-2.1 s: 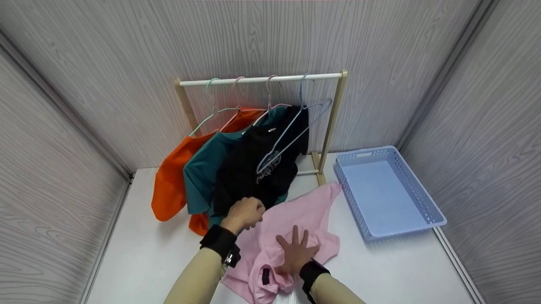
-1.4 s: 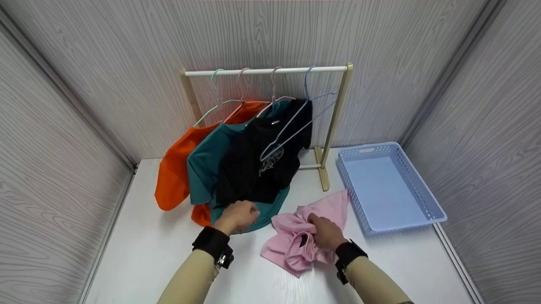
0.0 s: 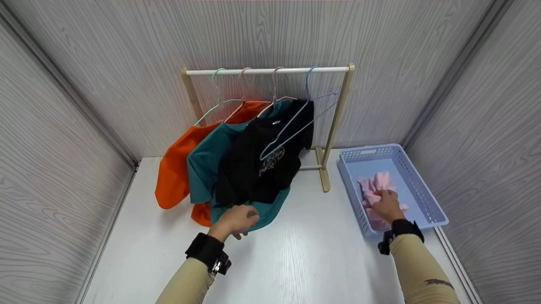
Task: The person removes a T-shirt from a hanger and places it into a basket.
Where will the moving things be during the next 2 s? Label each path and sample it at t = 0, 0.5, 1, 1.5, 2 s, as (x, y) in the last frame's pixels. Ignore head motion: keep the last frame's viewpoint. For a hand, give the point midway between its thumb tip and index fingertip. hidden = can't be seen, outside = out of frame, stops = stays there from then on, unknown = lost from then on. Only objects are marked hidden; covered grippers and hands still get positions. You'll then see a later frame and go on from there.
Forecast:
left hand: (256, 212) (253, 203) (250, 147) (247, 123) (246, 116)
right hand: (369, 193) (367, 202) (352, 191) (336, 202) (337, 208)

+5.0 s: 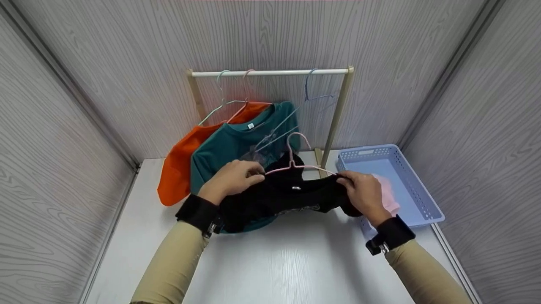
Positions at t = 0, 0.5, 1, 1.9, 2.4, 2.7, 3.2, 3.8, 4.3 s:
black T-shirt: (289, 197) (285, 201) (290, 198) (285, 207) (273, 210) (277, 210) (280, 218) (280, 223) (280, 223)
pink hanger: (292, 166) (283, 173) (272, 174) (273, 172) (283, 168) (283, 167) (280, 167) (287, 169) (299, 145)
left hand: (260, 171) (279, 168) (265, 169) (263, 166) (275, 161) (276, 157) (277, 156) (284, 161) (294, 135)
right hand: (333, 172) (322, 175) (336, 178) (320, 185) (273, 208) (265, 224) (269, 243) (320, 232) (336, 234)

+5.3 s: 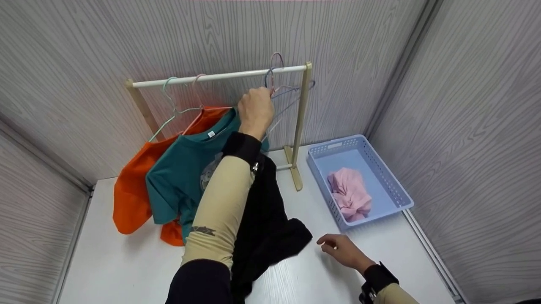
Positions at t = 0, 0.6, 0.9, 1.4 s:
pink hanger: (275, 95) (261, 100) (264, 101) (272, 102)
left hand: (264, 94) (254, 83) (256, 86) (260, 99)

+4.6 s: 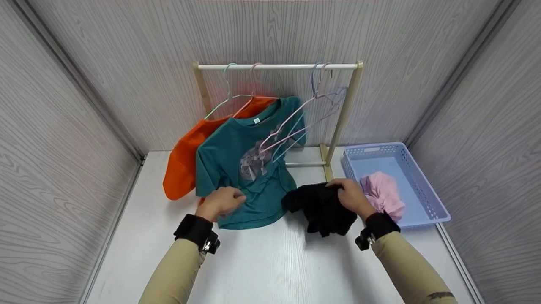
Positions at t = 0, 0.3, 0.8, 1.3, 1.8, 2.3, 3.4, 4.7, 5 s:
black T-shirt: (322, 208) (348, 170) (365, 165) (378, 174) (376, 173) (376, 178) stops
teal T-shirt: (248, 165) (248, 165) (248, 165) (248, 165) (248, 165) (248, 165) (248, 157) (235, 186) (233, 200)
pink hanger: (254, 96) (254, 96) (254, 96) (254, 96) (254, 96) (254, 96) (255, 97) (223, 131) (225, 159)
left hand: (241, 194) (240, 193) (238, 198) (233, 201) (234, 187) (229, 148) (229, 127) (185, 153) (184, 176)
right hand: (330, 183) (360, 148) (374, 161) (364, 187) (360, 186) (337, 195) (315, 214) (316, 223) (316, 218)

